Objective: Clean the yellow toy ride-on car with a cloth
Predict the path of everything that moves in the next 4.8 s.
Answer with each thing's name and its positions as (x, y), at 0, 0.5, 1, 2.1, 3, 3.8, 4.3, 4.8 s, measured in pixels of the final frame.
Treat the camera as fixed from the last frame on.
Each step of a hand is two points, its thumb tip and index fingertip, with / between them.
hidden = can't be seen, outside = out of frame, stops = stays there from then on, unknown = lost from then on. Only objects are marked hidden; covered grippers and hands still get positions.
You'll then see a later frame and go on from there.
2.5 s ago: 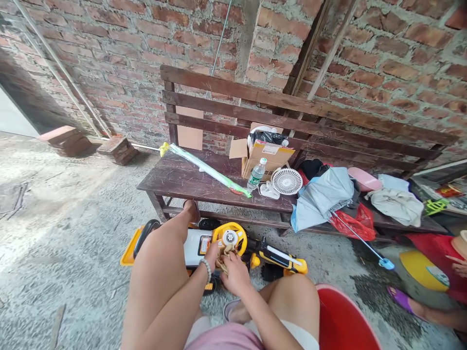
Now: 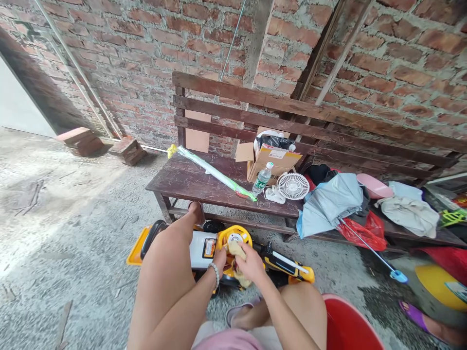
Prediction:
yellowish cleaning cloth: (238, 259) (224, 228) (232, 254) (274, 245) (271, 259) (260, 245) (272, 252) (266, 256)
right hand: (240, 255)/(236, 243) (220, 240)/(219, 238) (239, 263)/(234, 251) (271, 254)/(271, 239) (272, 261)/(272, 247) (265, 245)/(263, 240) (277, 240)/(277, 239) (266, 245)/(263, 239)

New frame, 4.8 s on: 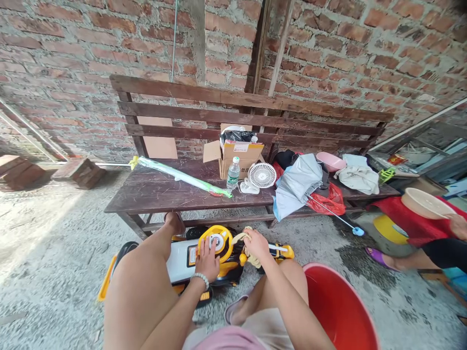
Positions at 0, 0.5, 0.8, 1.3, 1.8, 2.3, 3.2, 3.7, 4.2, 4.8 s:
yellowish cleaning cloth: (248, 248) (265, 252) (275, 255) (259, 252) (261, 264) (256, 267) (262, 255) (266, 249) (256, 238) (243, 226)

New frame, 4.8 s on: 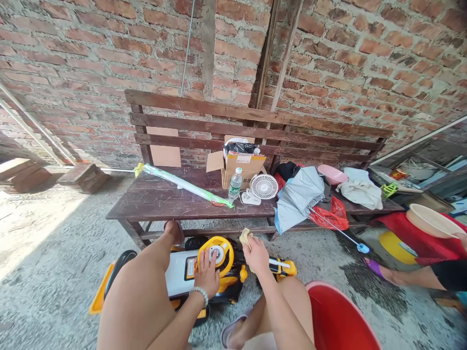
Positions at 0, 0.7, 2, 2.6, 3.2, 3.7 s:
yellowish cleaning cloth: (245, 237) (246, 278) (248, 314) (233, 247) (223, 246) (234, 250)
right hand: (247, 244)/(247, 242) (251, 281)/(245, 271) (245, 294)/(244, 282) (236, 244)/(239, 237) (230, 242)/(232, 235) (236, 267)/(234, 252)

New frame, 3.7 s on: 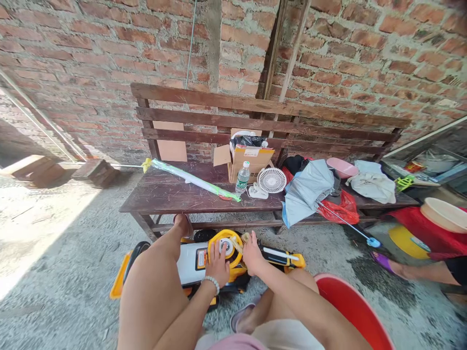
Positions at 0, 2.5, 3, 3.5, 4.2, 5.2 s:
yellowish cleaning cloth: (242, 242) (238, 273) (238, 278) (237, 284) (204, 244) (214, 265)
left hand: (225, 263)/(224, 244) (224, 263)/(223, 245) (224, 264)/(224, 245) (223, 261)/(221, 241) (223, 263)/(216, 249) (210, 245)/(216, 246)
right hand: (245, 259)/(242, 244) (239, 281)/(234, 269) unknown

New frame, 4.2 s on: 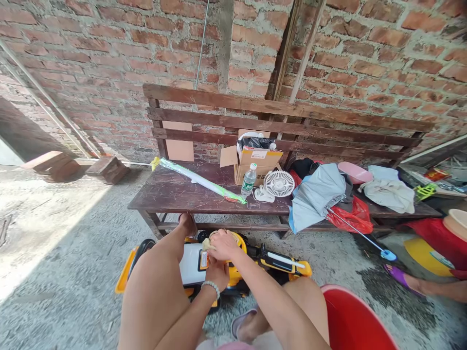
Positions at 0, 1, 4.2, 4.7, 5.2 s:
yellowish cleaning cloth: (208, 246) (218, 268) (230, 273) (231, 246) (241, 266)
left hand: (226, 266)/(219, 251) (214, 247)/(219, 248) unknown
right hand: (209, 251)/(213, 250) (220, 276)/(218, 272) (226, 287)/(230, 269) (228, 263)/(229, 246) (242, 255)/(239, 239)

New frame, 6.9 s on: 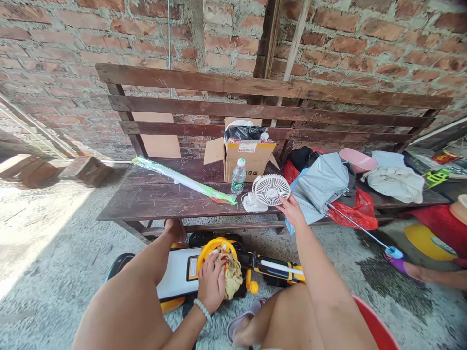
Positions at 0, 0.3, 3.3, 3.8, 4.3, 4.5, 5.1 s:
yellowish cleaning cloth: (232, 274) (232, 275) (199, 271) (215, 261) (211, 253) (200, 258) (209, 281)
left hand: (220, 272)/(226, 262) (220, 272)/(225, 262) (195, 269)/(205, 260) (204, 262)/(209, 257) (198, 263)/(209, 256) (197, 264)/(207, 257) (202, 259)/(201, 256)
right hand: (279, 197)/(281, 192) (278, 198)/(282, 194) (198, 271)/(196, 268) (230, 264)/(228, 256) (221, 258)/(215, 243) (206, 253)/(205, 252) (214, 298)/(213, 293)

